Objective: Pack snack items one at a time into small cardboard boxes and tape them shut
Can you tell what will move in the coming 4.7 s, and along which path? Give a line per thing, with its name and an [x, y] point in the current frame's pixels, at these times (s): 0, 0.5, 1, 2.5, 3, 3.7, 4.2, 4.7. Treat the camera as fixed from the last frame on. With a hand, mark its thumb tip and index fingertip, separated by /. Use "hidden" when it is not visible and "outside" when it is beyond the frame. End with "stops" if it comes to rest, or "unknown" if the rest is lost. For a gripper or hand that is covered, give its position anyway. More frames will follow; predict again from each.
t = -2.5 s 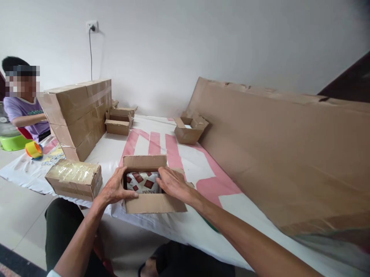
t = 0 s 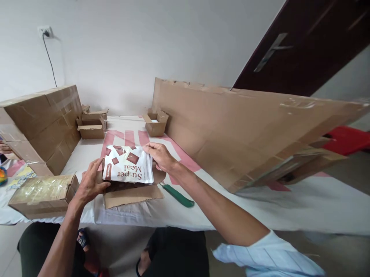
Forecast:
white Super Meal snack pouch: [128, 165] [135, 166] [113, 156] [117, 145] [118, 145] [129, 138] [133, 154] [104, 136]
left hand: [107, 182]/[104, 158] [105, 170]/[105, 151] [116, 152]/[112, 159] [110, 156]/[107, 150] [112, 154]/[109, 149] [116, 142]/[109, 131] [114, 151]/[118, 154] [89, 136]/[91, 136]
right hand: [141, 148]/[145, 153] [139, 144]/[144, 149] [122, 145]/[127, 133] [125, 148]/[127, 144] [124, 148]/[128, 144] [135, 143]/[136, 134] [141, 163]/[143, 153] [162, 175]/[161, 172]

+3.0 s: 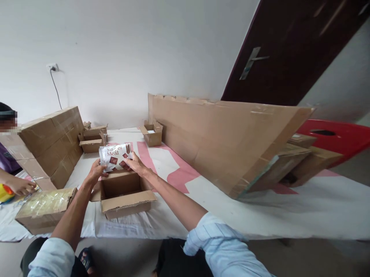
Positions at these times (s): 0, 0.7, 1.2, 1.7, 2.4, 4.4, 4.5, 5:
small open cardboard box: [123, 192] [123, 192] [123, 192] [123, 192] [129, 193] [129, 191] [130, 191] [119, 171]
white Super Meal snack pouch: [116, 157] [121, 151] [125, 165] [102, 150] [93, 156] [104, 144] stops
left hand: [111, 166]/[108, 161] [111, 155]/[106, 146] [111, 162]/[114, 165] [90, 150]/[92, 150] [88, 154]/[85, 153] [106, 151]/[105, 150] [112, 157]/[111, 158] [108, 185]/[109, 188]
right hand: [122, 160]/[125, 156] [128, 155]/[129, 147] [136, 173]/[138, 164] [158, 184]/[158, 181] [155, 202]/[155, 205] [156, 202]/[157, 207] [155, 202]/[157, 208] [153, 199]/[151, 201]

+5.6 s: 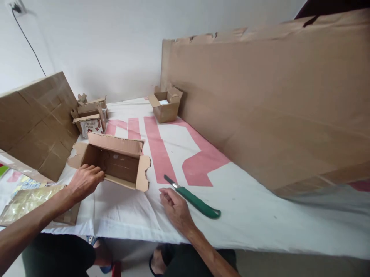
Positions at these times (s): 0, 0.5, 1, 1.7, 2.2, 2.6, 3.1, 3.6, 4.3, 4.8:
small open cardboard box: [113, 162] [105, 157] [110, 161] [110, 177] [90, 137] [86, 133] [86, 131] [86, 138] stops
small cardboard box with taped top: [38, 205] [38, 205] [38, 205] [38, 205] [38, 205] [38, 205] [38, 205] [38, 205] [50, 213] [111, 200]
left hand: [101, 177]/[99, 180] [84, 169]/[89, 167] [84, 173]/[88, 171] [88, 186]/[84, 186] [89, 144]/[85, 144] [86, 140]/[84, 137] [82, 137]/[78, 133] unknown
right hand: [161, 194]/[157, 193] [161, 194]/[157, 192] [160, 192]/[157, 191] [141, 182]/[142, 186] [149, 196]/[149, 203] [150, 195]/[150, 203] [150, 194]/[149, 200] [151, 198]/[150, 203] [149, 202]/[150, 205] [142, 199]/[134, 181]

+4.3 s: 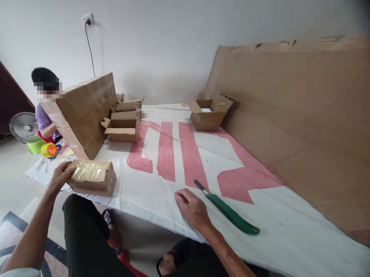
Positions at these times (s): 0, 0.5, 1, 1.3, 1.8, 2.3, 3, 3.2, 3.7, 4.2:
small cardboard box with taped top: [91, 177] [142, 180] [145, 182] [145, 182] [143, 180] [144, 182] [146, 183] stops
green-handled knife: [228, 212] [228, 212] [228, 212] [228, 212] [228, 212] [219, 202] [182, 180] [174, 178] [158, 176] [150, 175]
left hand: [78, 165]/[75, 163] [117, 174]/[118, 167] [120, 176]/[119, 171] [121, 176]/[121, 174] [124, 173]/[126, 171] [123, 177]/[127, 173] [122, 171]/[129, 172] [126, 178]/[129, 174] [122, 181]/[128, 176] [126, 186]/[129, 180]
right hand: [176, 194]/[176, 198] [175, 184]/[167, 171] [168, 191]/[169, 174] [168, 191]/[170, 174] [177, 192]/[177, 179] [222, 210]/[221, 206] [188, 182]/[183, 180] [179, 180]/[174, 180] [163, 175]/[158, 178] [155, 173]/[151, 179]

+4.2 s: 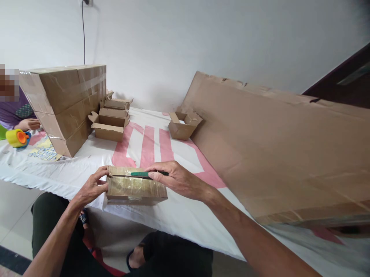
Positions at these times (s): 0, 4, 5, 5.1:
green-handled knife: [142, 175] [158, 171] [180, 179] [180, 178]
left hand: [114, 185]/[117, 179] [113, 178]/[119, 173] [116, 176]/[119, 173] [117, 176]/[119, 173]
right hand: [148, 173]/[142, 178] [156, 169]/[160, 176] [171, 178]/[173, 184] [170, 179]/[173, 184]

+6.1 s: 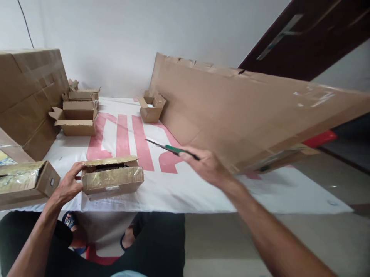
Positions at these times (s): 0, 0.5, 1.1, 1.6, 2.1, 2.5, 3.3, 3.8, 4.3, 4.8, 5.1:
small cardboard box with taped top: [112, 176] [112, 177] [105, 179] [107, 180] [107, 178] [107, 179] [108, 181] [108, 182] [111, 181] [115, 186] [116, 189]
green-handled knife: [174, 150] [171, 190] stops
red and clear snack packet: hidden [108, 176] [108, 176] [108, 176] [108, 176] [108, 176] [100, 182] [100, 182] [97, 181] [104, 174] [108, 162]
left hand: [89, 182]/[94, 168] [94, 195]/[91, 157] [90, 183]/[84, 160] [90, 180]/[87, 160] [81, 178]/[81, 166] [95, 191]/[81, 161] [97, 203]/[87, 161] [95, 206]/[86, 160] [95, 202]/[86, 159] [98, 202]/[92, 160] [100, 194]/[94, 161]
right hand: [175, 157]/[169, 156] [143, 179]/[142, 164] [121, 177]/[125, 156] [127, 169]/[126, 155] [141, 167]/[138, 154] [142, 167]/[136, 158] [121, 177]/[120, 181] [120, 178]/[120, 181] [115, 168]/[116, 176] [121, 155]/[125, 161] [124, 144]/[129, 149]

